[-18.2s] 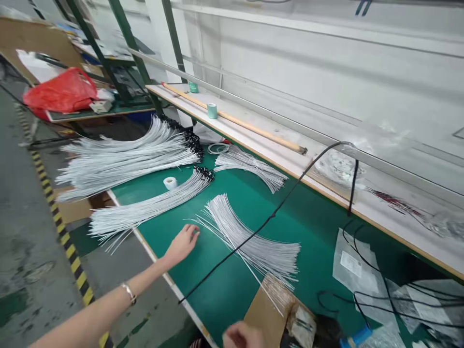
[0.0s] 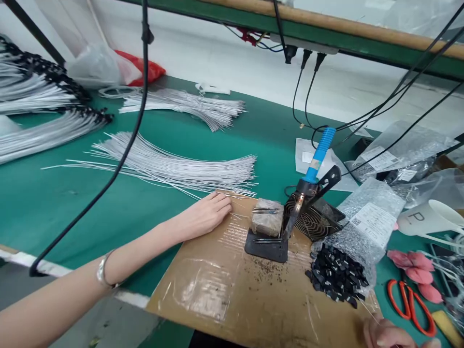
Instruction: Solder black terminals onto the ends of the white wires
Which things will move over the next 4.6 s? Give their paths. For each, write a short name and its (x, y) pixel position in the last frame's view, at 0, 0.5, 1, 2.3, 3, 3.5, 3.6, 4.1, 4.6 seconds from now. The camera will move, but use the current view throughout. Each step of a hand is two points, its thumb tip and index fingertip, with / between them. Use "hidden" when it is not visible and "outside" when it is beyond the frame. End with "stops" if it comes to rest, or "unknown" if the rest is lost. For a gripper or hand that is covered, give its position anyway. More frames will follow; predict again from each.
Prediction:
pair of white wires: (149, 180) (144, 183) (162, 205) (185, 232) (190, 235) (190, 235) (188, 235) (193, 225) (206, 236)
thin solder wire: hidden hidden (366, 312) (276, 308) (295, 325) (294, 308) (295, 306) (313, 293) (309, 303)
left hand: (227, 211)/(226, 218) (223, 213)/(224, 219) (233, 246)/(236, 253) (249, 292)/(236, 302) (249, 288)/(239, 304) (263, 290)/(266, 304) (266, 290)/(269, 300) (273, 277)/(269, 290) (273, 269)/(269, 286)

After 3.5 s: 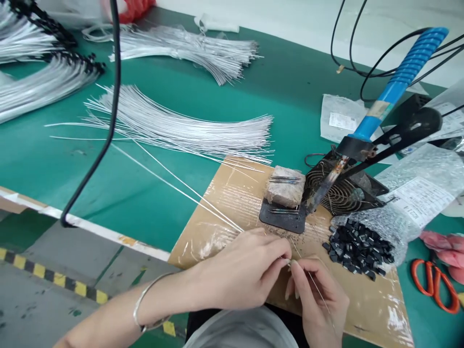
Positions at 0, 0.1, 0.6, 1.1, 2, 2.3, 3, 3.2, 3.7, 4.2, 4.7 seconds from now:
pair of white wires: (199, 200) (197, 200) (202, 189) (217, 202) (216, 206) stops
thin solder wire: (313, 280) (315, 278) (335, 268) (331, 278) (320, 272) (350, 287) (329, 267) (328, 263) (328, 259) (328, 260) (333, 262)
left hand: (281, 260)/(283, 273) (283, 260)/(286, 269) (291, 248)/(286, 260) (292, 241)/(286, 256) (295, 250)/(286, 261) (289, 239)/(286, 250) (293, 237)/(287, 250) (291, 236)/(286, 249) (290, 236)/(285, 251) (288, 234)/(287, 247) (286, 234)/(286, 246)
right hand: (293, 263)/(289, 283) (296, 261)/(291, 278) (354, 263)/(313, 252) (314, 247)/(298, 264) (302, 250)/(296, 267) (343, 252)/(317, 240) (303, 243)/(295, 240) (303, 240)/(295, 239) (301, 240)/(294, 243) (304, 238)/(295, 240) (305, 237)/(297, 241)

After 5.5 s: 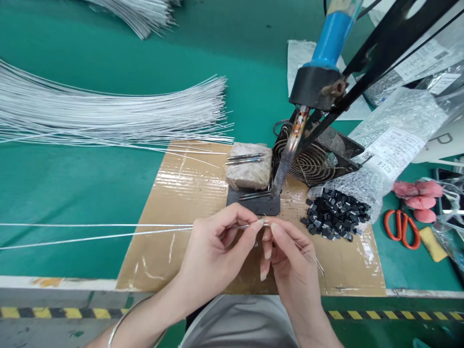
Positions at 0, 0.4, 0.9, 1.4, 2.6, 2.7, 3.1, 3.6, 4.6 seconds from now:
pair of white wires: (130, 230) (130, 231) (131, 231) (128, 232) (144, 226) (144, 226) (146, 227) (155, 231) (187, 217)
thin solder wire: (303, 249) (305, 250) (304, 251) (302, 252) (307, 247) (306, 248) (307, 247) (314, 252) hidden
right hand: (274, 226)/(266, 224) (272, 226)/(264, 227) (272, 227)/(266, 229) (271, 231)/(266, 226) (271, 227)/(268, 234) (271, 227)/(268, 234) stops

